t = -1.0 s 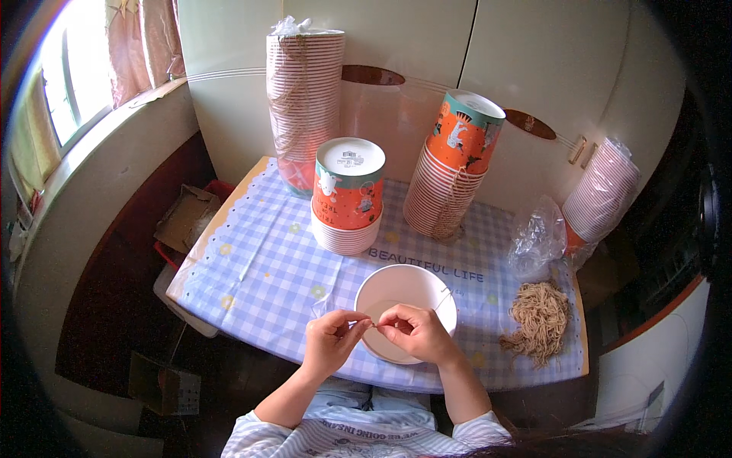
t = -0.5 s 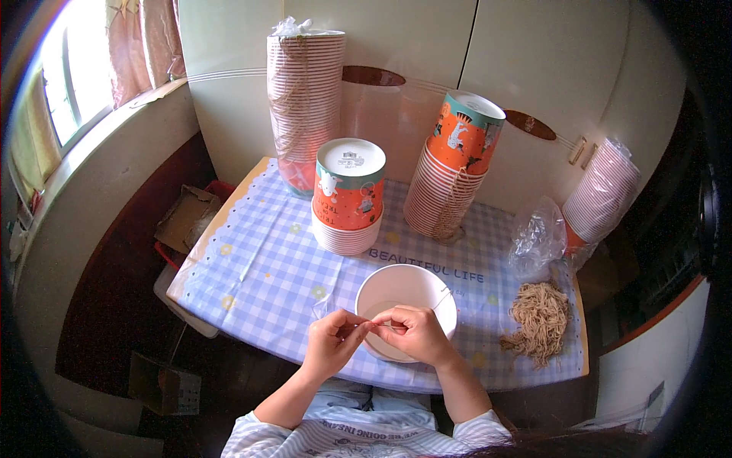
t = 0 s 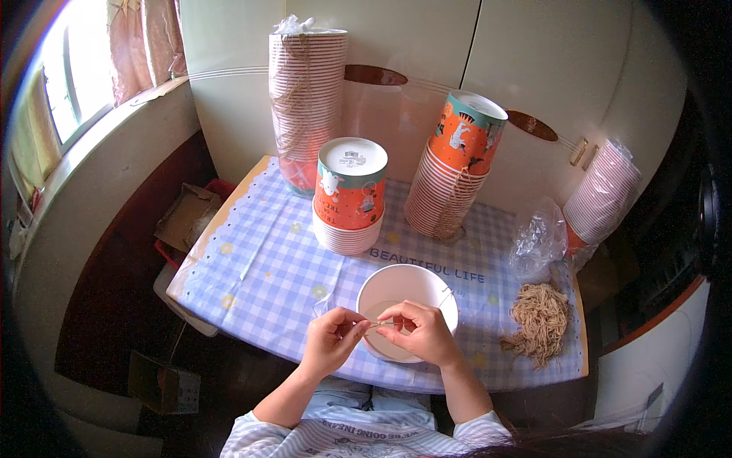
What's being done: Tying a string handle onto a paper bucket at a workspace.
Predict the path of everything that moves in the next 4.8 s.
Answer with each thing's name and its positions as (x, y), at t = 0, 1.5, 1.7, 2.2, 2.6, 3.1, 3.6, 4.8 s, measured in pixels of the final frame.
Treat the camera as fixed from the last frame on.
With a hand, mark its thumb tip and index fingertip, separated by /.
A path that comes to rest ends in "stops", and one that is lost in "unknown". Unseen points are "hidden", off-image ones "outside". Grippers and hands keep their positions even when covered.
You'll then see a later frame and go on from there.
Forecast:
thin beige string handle: (391, 324) (389, 329) (390, 331) (415, 341) (413, 354) (419, 359) (413, 361) (424, 337)
left hand: (367, 324)/(362, 322) (374, 334)/(370, 328) (372, 337)/(369, 332) (358, 350)/(355, 346) (354, 361)/(354, 356) (367, 366)/(369, 363) (358, 355)/(360, 355) (373, 345)/(370, 340)
right hand: (380, 329)/(381, 320) (384, 325)/(385, 311) (385, 326)/(391, 311) (398, 356)/(401, 345) (369, 380)/(369, 368) (375, 379)/(373, 373) (378, 386)/(372, 382) (376, 367)/(380, 365)

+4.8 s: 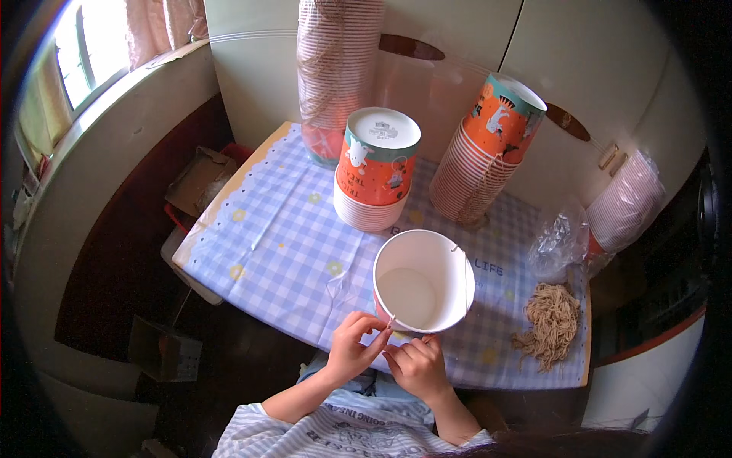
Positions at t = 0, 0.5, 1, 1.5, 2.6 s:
left hand: (387, 331)/(384, 326) (387, 323)/(382, 322) (387, 311)/(381, 313) (390, 390)/(393, 386) (301, 455)/(336, 452)
right hand: (387, 354)/(391, 353) (386, 359)/(388, 358) (390, 361)/(390, 359) (400, 357)/(408, 346) (442, 333)/(462, 320)

